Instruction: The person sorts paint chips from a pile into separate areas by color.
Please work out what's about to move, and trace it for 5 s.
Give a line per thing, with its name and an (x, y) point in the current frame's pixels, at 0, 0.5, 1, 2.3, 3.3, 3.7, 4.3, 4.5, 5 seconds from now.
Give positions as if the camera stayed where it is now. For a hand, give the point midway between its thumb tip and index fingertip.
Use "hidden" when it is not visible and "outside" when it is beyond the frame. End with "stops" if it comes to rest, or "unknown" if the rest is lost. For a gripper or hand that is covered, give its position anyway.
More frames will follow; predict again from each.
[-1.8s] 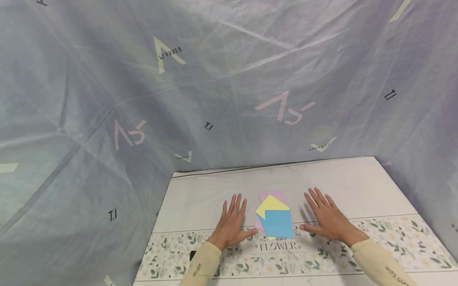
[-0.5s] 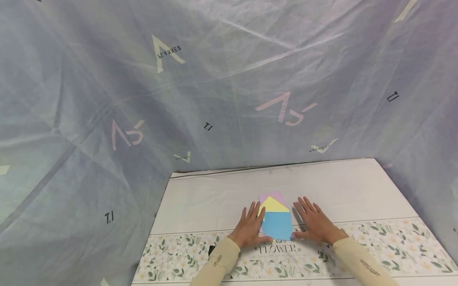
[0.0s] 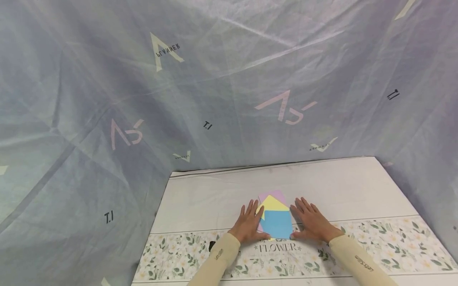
blue square paint chip: (277, 224) (278, 224) (278, 224) (278, 223) (262, 219) (256, 219) (245, 217) (240, 218) (232, 219)
right hand: (292, 222) (291, 224) (291, 224) (288, 224) (274, 220) (267, 219) (255, 218) (252, 217) (243, 218)

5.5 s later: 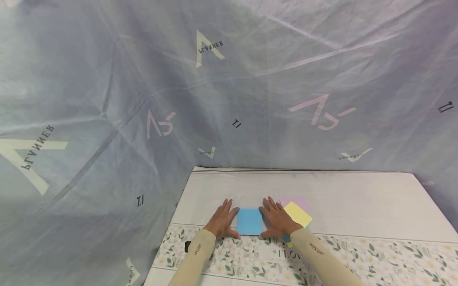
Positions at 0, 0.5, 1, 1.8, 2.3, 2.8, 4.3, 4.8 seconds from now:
left hand: (241, 223) (240, 224) (239, 224) (228, 222) (223, 218) (236, 213) (280, 217) (283, 218)
right hand: (261, 222) (261, 224) (261, 224) (276, 218) (298, 216) (305, 220) (304, 223) (302, 223)

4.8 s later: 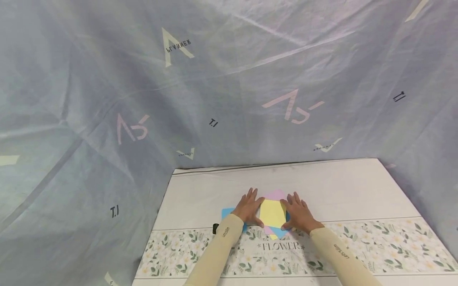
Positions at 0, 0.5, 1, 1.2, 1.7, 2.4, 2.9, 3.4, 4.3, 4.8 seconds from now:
yellow square paint chip: (273, 213) (271, 213) (271, 213) (271, 213) (276, 210) (290, 207) (300, 208) (312, 209) (323, 211) (324, 212)
left hand: (265, 212) (265, 212) (264, 212) (264, 212) (267, 209) (280, 207) (290, 208) (300, 210) (310, 212) (313, 215)
right hand: (283, 215) (283, 215) (282, 215) (282, 214) (287, 210) (301, 208) (312, 209) (322, 211) (333, 214) (335, 216)

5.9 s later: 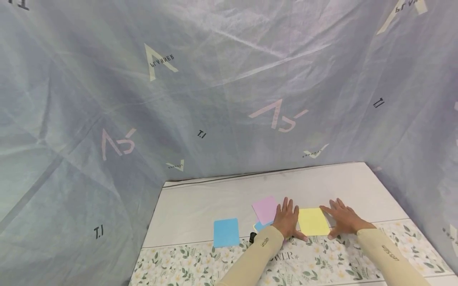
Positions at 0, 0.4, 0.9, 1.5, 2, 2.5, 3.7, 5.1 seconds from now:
yellow square paint chip: (313, 222) (307, 229) stops
left hand: (304, 223) (301, 223) (287, 218) unknown
right hand: (327, 223) (338, 223) (361, 224) (319, 208) (292, 205) (285, 207) (282, 212) (282, 213)

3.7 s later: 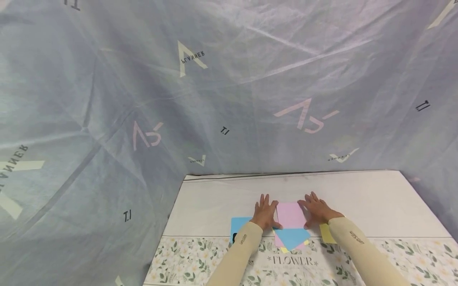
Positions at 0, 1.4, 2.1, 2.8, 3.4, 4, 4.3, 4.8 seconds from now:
pink square paint chip: (291, 215) (292, 217) (301, 225) (312, 236) (321, 252) (330, 265) (333, 268) (334, 269)
left hand: (281, 215) (283, 217) (290, 224) (301, 234) (310, 250) (317, 263) (319, 268) (320, 269)
right hand: (302, 216) (303, 216) (312, 226) (325, 236) (334, 251) (343, 265) (346, 269) (347, 269)

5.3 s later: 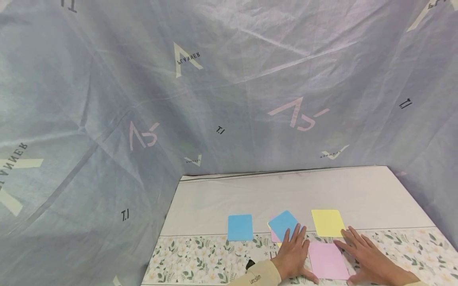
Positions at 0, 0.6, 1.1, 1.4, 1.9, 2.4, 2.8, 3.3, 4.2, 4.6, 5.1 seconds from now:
blue square paint chip: (284, 224) (284, 224) (284, 224) (284, 224) (284, 224) (287, 224) (287, 224) (287, 226) (286, 228) (286, 231) (291, 237)
left hand: (315, 261) (304, 247) (278, 224) (279, 226) (277, 228) (275, 229) unknown
right hand: (341, 260) (367, 260) (366, 235) (330, 224) (300, 216) (296, 220) (295, 223) (295, 224) (296, 224) stops

